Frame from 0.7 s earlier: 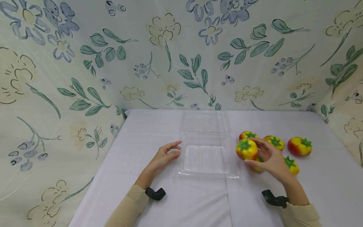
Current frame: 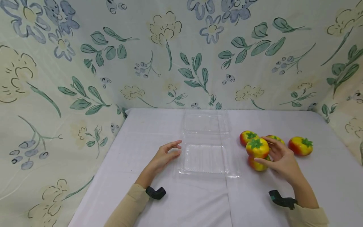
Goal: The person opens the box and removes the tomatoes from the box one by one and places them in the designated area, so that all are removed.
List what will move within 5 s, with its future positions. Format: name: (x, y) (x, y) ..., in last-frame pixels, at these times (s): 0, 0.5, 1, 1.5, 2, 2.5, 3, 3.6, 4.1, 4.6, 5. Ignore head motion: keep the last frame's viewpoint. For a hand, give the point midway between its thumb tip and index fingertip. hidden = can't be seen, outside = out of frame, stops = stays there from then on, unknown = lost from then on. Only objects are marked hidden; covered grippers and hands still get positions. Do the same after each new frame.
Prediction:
yellow-red tomato with green top: (258, 148) (269, 148) (279, 149) (289, 150) (297, 152) (303, 155) (310, 159) (314, 163) (314, 166) stops
right hand: (263, 148) (274, 147) (286, 147) (296, 149) (304, 152) (310, 153) (318, 157) (322, 161) (322, 163) stops

